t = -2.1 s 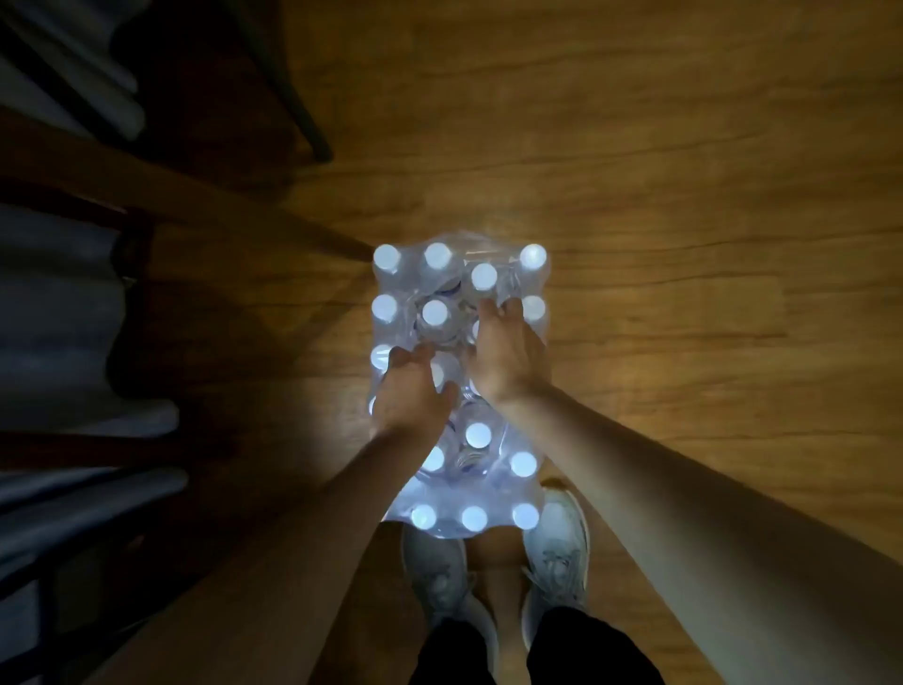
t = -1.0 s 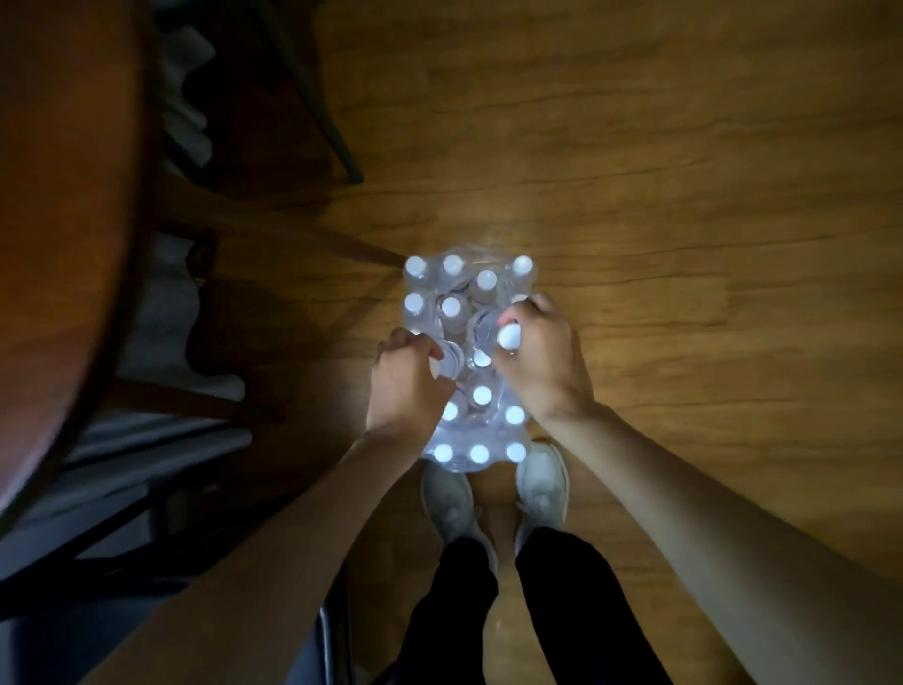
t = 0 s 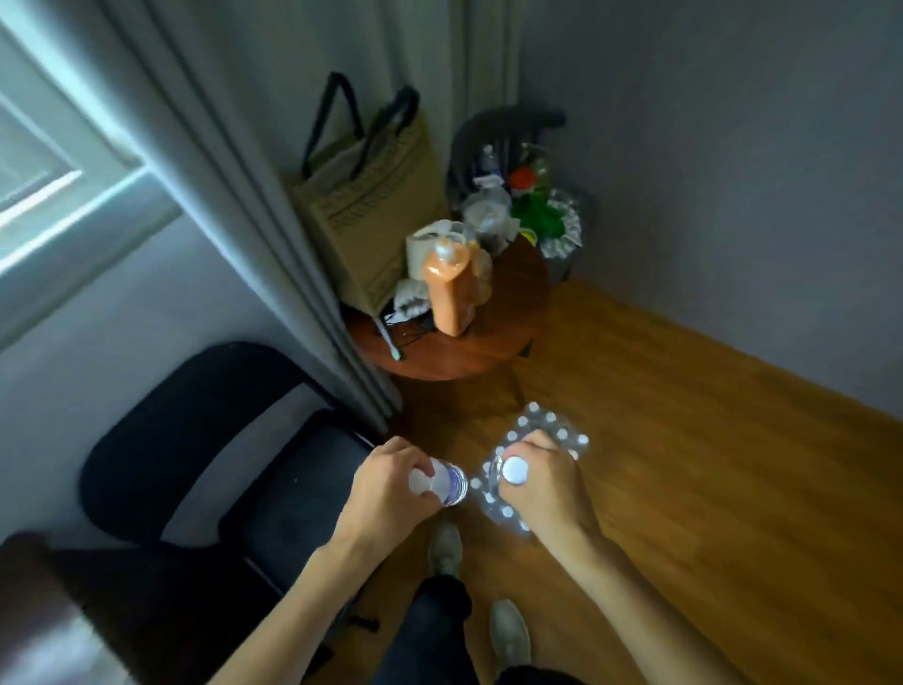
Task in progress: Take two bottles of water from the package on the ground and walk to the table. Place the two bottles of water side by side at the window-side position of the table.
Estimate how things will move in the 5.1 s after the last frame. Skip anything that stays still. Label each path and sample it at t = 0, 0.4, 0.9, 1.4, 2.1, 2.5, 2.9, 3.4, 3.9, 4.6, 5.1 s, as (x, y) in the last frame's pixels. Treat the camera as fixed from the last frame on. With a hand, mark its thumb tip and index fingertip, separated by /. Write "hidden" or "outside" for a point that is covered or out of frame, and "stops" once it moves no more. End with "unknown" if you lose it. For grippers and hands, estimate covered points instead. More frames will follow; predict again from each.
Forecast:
clear water bottle with blue label: (439, 483) outside outside outside hidden hidden hidden outside outside outside outside
clear water bottle with blue label: (508, 473) (357, 635) outside outside hidden hidden hidden outside outside outside outside
left hand: (433, 492)/(434, 471) outside/(242, 681) outside outside unknown
right hand: (502, 484)/(505, 464) (352, 627)/(348, 604) outside outside unknown

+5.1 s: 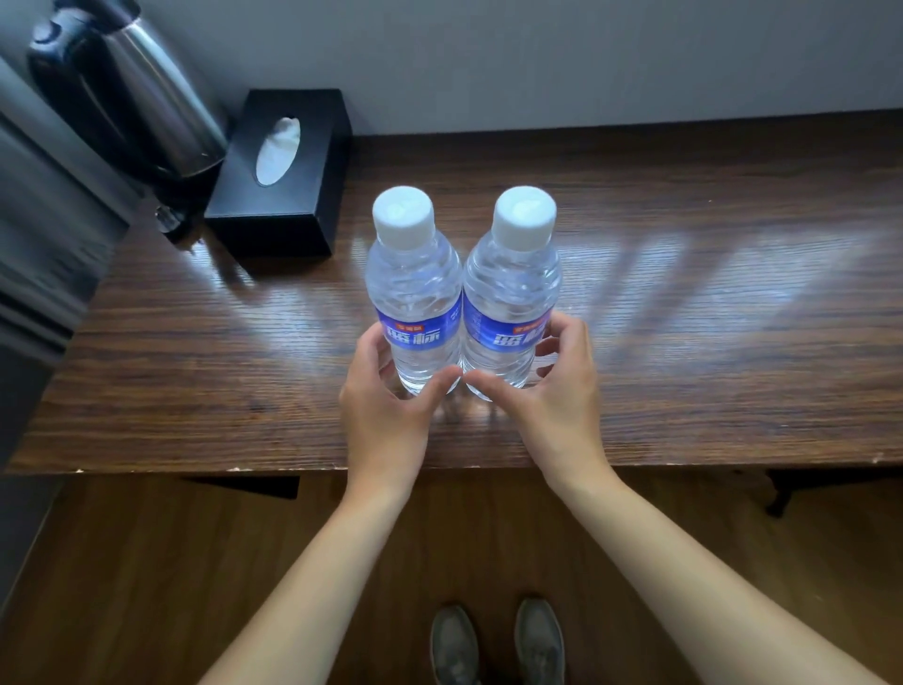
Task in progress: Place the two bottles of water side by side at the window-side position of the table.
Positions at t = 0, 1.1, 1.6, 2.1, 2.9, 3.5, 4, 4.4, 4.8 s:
clear water bottle with blue label: (416, 298) (413, 293) (414, 213) (422, 149) (425, 89) (423, 55) (424, 43) (423, 42) (419, 27)
clear water bottle with blue label: (509, 301) (507, 291) (496, 214) (491, 147) (485, 83) (480, 55) (478, 44) (478, 45) (471, 30)
left hand: (462, 365)/(408, 327) (459, 363)/(414, 331) (458, 287)/(419, 256) (452, 223)/(415, 187) (451, 169)/(415, 127) (450, 134)/(419, 107) (450, 123)/(423, 104) (449, 126)/(418, 100) (439, 138)/(396, 121)
right hand: (464, 373)/(527, 326) (467, 369)/(519, 325) (459, 292)/(507, 253) (457, 225)/(492, 190) (453, 163)/(478, 136) (454, 134)/(478, 113) (455, 122)/(481, 103) (453, 125)/(484, 102) (474, 135)/(510, 122)

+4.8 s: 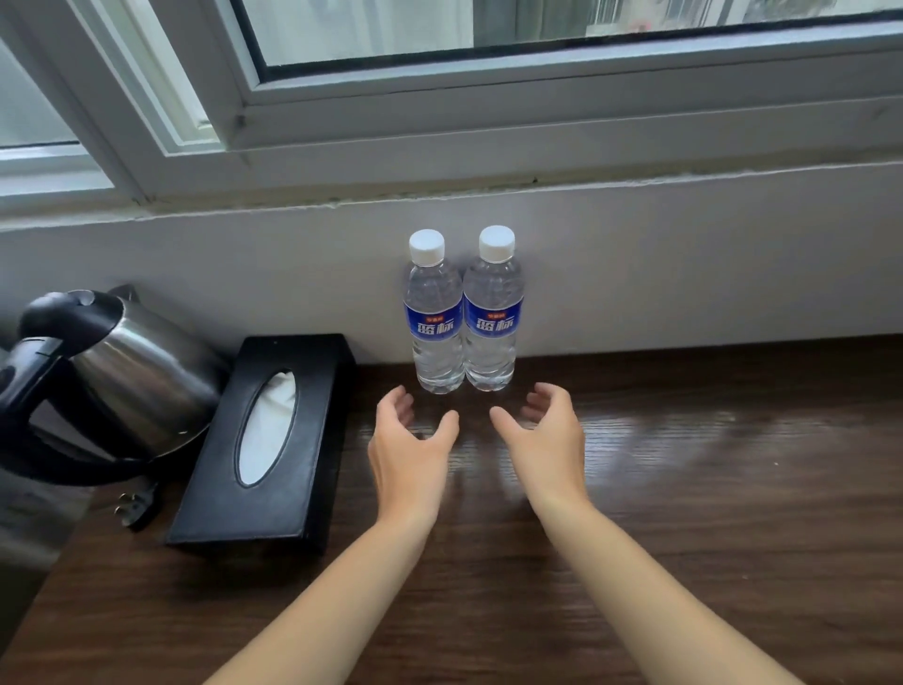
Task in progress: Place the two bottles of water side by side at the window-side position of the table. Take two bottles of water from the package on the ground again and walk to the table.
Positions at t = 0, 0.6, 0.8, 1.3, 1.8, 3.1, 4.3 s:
left hand: (454, 411)/(404, 382) outside unknown
right hand: (495, 405)/(534, 379) outside unknown

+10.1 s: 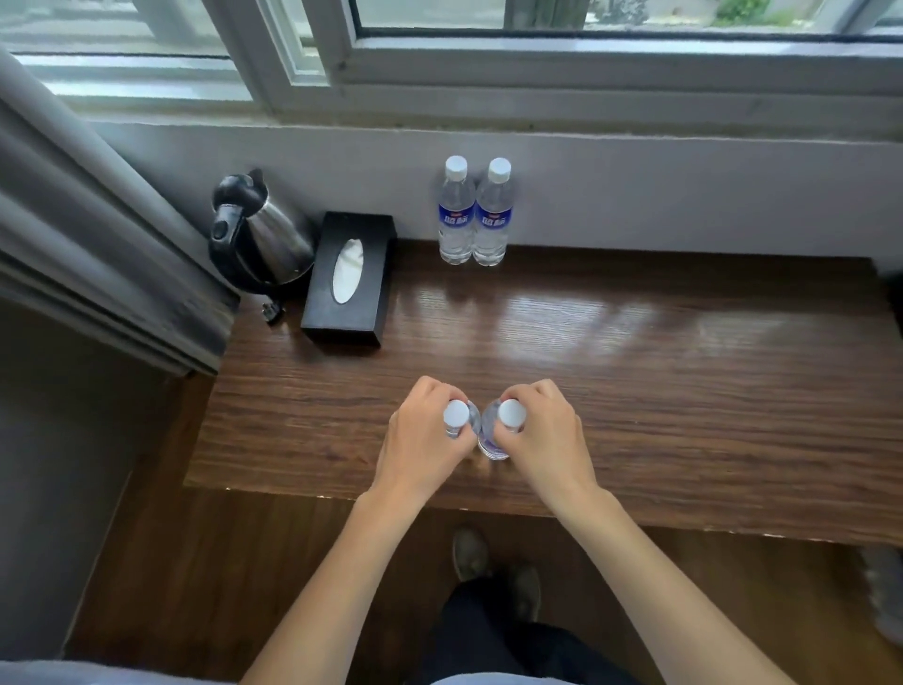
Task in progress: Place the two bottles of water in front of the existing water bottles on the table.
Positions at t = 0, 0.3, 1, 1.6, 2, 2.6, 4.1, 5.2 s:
clear water bottle with blue label: (461, 422) (458, 434) (460, 443) (456, 426) (456, 420) (456, 421) (451, 360) (455, 257)
clear water bottle with blue label: (501, 428) (506, 435) (509, 445) (502, 443) (502, 437) (502, 436) (495, 364) (494, 259)
left hand: (470, 427)/(466, 407) (473, 453)/(441, 386) (486, 463)/(449, 432) (459, 453)/(445, 418) (476, 445)/(446, 411) (471, 445)/(444, 412) (467, 392)/(445, 364) (471, 298)/(452, 268)
right hand: (498, 422)/(501, 402) (495, 432)/(508, 392) (501, 466)/(522, 425) (485, 459)/(511, 422) (483, 455)/(510, 421) (483, 454)/(511, 418) (475, 397)/(499, 370) (476, 301)/(492, 283)

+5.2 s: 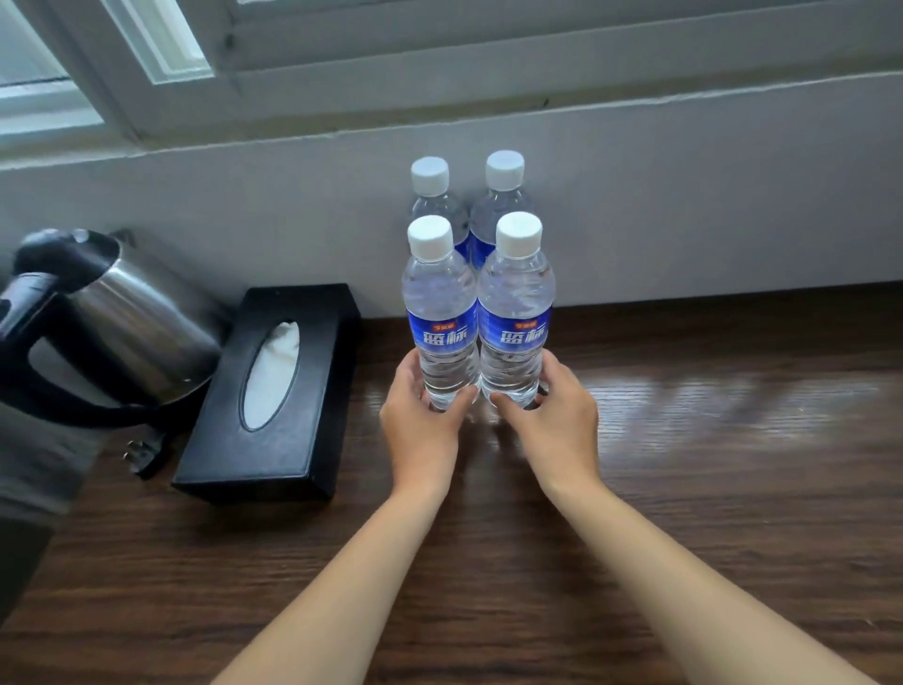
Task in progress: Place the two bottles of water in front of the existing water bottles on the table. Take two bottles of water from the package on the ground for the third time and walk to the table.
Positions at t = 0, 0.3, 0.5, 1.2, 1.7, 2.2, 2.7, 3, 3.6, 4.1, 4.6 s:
clear water bottle with blue label: (442, 316) (440, 301) (439, 298) (438, 293) (437, 307) (437, 307) (437, 307) (437, 307) hidden hidden hidden
clear water bottle with blue label: (515, 314) (513, 300) (510, 293) (509, 289) (508, 300) (508, 300) (508, 300) (508, 300) hidden hidden hidden
left hand: (480, 390)/(441, 344) (477, 375)/(447, 330) (475, 370)/(447, 325) (472, 370)/(441, 317) (457, 423)/(413, 373) outside/(488, 650) unknown
right hand: (489, 396)/(512, 362) (488, 382)/(509, 350) (488, 371)/(507, 342) (485, 369)/(505, 337) (499, 428)/(533, 393) outside unknown

